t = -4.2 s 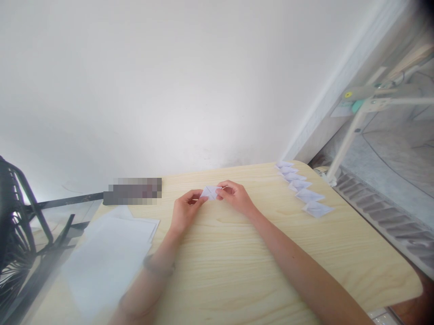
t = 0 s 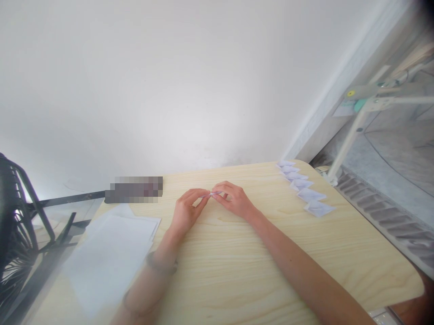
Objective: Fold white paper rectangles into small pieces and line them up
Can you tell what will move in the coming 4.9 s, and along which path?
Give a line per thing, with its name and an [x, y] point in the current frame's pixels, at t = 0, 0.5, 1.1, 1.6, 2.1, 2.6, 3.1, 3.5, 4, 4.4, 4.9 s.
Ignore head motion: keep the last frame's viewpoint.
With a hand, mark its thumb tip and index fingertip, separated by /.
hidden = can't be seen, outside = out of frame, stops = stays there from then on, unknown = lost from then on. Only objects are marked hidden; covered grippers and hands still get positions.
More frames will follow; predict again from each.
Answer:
left hand: [208, 199]/[211, 195] [208, 198]/[210, 194] [206, 197]/[208, 196] [211, 198]/[209, 191] [208, 195]/[210, 195] [208, 195]/[207, 189] [207, 195]/[208, 194] [205, 193]/[206, 189] [203, 191]/[204, 192] [202, 191]/[205, 188] [205, 195]/[207, 192]
right hand: [217, 197]/[212, 195] [216, 196]/[212, 195] [215, 194]/[214, 195] [217, 192]/[216, 194] [217, 193]/[216, 195] [215, 195]/[213, 196] [215, 195]/[217, 202] [215, 196]/[221, 207] stops

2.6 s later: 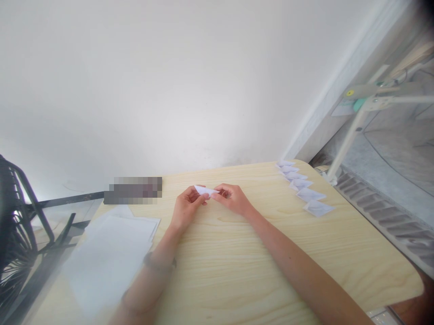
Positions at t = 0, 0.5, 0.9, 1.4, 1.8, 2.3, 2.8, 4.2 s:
right hand: [214, 196]/[213, 197] [215, 196]/[216, 202] [214, 196]/[221, 207] [214, 197]/[221, 207] [213, 199]/[221, 210] [213, 200]/[220, 207] [214, 202]/[224, 209] [218, 189]/[216, 189]

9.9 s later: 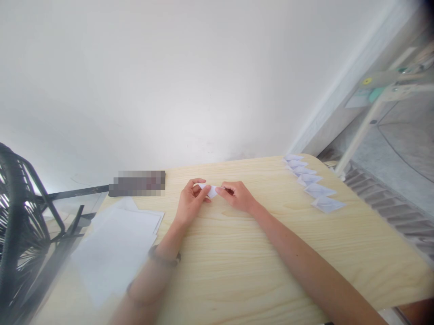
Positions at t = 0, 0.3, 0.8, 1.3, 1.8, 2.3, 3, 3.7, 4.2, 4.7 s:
left hand: [210, 188]/[207, 183] [213, 190]/[212, 187] [212, 189]/[215, 188] [207, 186]/[212, 182] [207, 185]/[213, 187] [214, 191]/[212, 188] [212, 189]/[214, 192] [212, 191]/[213, 192] [210, 187]/[212, 185] [213, 189]/[214, 182]
right hand: [219, 190]/[230, 197] [220, 189]/[228, 197] [221, 188]/[226, 198] [221, 187]/[225, 196] [220, 188]/[227, 198] [221, 186]/[225, 194] [219, 188]/[220, 194] [219, 188]/[221, 194] [216, 195]/[215, 195] [216, 195]/[217, 197]

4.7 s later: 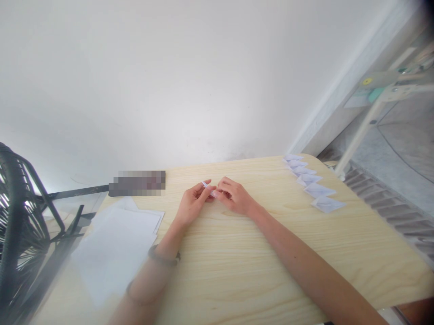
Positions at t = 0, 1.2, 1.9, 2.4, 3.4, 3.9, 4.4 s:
left hand: [213, 189]/[214, 181] [216, 197]/[217, 183] [211, 195]/[209, 197] [211, 196]/[213, 186] [213, 192]/[212, 184] [212, 189]/[215, 185] [214, 189]/[218, 189]

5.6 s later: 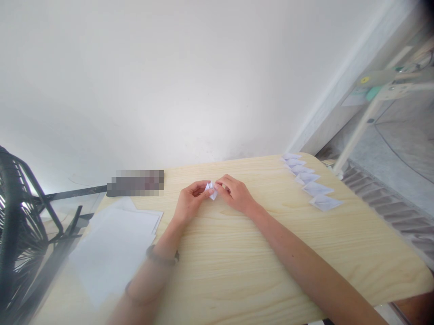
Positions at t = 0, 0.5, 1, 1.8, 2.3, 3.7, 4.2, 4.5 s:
left hand: [213, 191]/[212, 184] [211, 189]/[210, 187] [209, 187]/[210, 188] [215, 196]/[215, 194] [214, 192]/[217, 195] [217, 197]/[215, 202] [215, 195]/[215, 202] [212, 190]/[212, 192]

